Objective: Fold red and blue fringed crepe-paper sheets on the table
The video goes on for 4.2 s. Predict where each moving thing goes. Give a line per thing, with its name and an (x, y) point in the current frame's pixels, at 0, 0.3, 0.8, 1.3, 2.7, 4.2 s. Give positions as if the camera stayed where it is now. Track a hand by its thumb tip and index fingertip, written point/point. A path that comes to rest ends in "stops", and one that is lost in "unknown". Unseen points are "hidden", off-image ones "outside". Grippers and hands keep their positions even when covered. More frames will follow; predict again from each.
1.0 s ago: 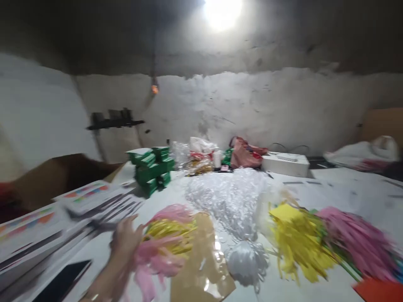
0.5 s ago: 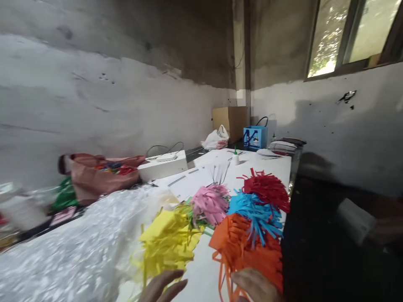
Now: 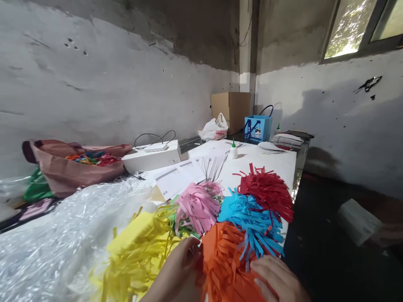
left hand: (199, 254)/(202, 254) (201, 259)/(206, 252) (202, 256)/(204, 248) (204, 256)/(204, 244) unknown
right hand: (261, 269)/(251, 265) (243, 256)/(234, 257) (227, 241)/(221, 241) (210, 284)/(206, 271) (244, 188)/(245, 185) (247, 187)/(245, 186)

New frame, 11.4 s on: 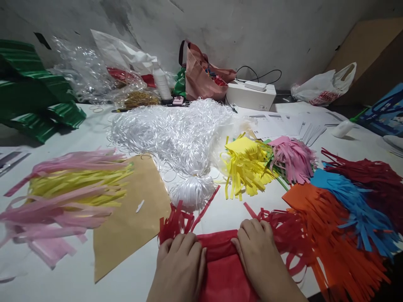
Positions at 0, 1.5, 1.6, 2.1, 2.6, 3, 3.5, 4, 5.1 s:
red fringed crepe-paper sheet: (220, 256) (218, 255) (218, 254) (222, 250) (219, 249) (219, 247) (218, 247) (218, 249) (222, 251)
left hand: (199, 249)/(200, 261) (201, 251)/(210, 254) (202, 251)/(210, 253) (202, 254)/(213, 250) (198, 256)/(205, 255) (198, 245)/(201, 249) (204, 252)/(213, 249) (205, 248)/(213, 251) (205, 240)/(208, 243)
right hand: (237, 233)/(237, 244) (231, 250)/(223, 251) (230, 249)/(224, 251) (233, 245)/(226, 247) (241, 246)/(233, 250) (239, 236)/(234, 241) (229, 245)/(221, 250) (231, 245)/(223, 254) (242, 237)/(237, 244)

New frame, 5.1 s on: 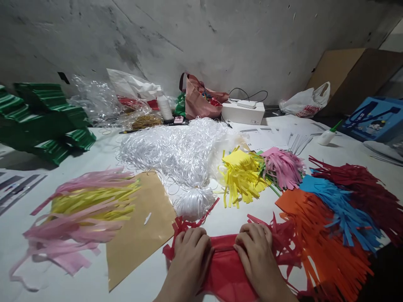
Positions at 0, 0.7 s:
left hand: (208, 246)/(210, 249) (217, 242)/(215, 253)
right hand: (241, 241)/(236, 247) (230, 245)/(229, 252)

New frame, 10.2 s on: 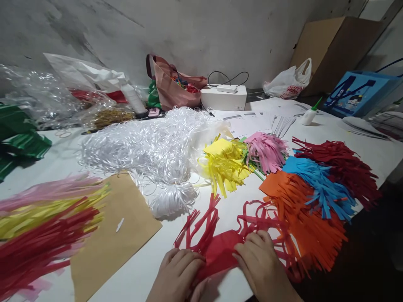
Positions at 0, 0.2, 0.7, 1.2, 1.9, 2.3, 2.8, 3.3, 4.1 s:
red fringed crepe-paper sheet: (223, 250) (218, 250) (223, 244) (224, 244) (224, 262) (222, 260) (217, 260) (222, 263) (226, 262)
right hand: (241, 250)/(235, 258) (232, 237)/(230, 249) (243, 256)/(232, 251) (233, 266)/(225, 264) (245, 270)/(239, 265) (242, 246)/(241, 257) (235, 263)/(226, 260) (235, 271)/(224, 269) (240, 257)/(233, 257)

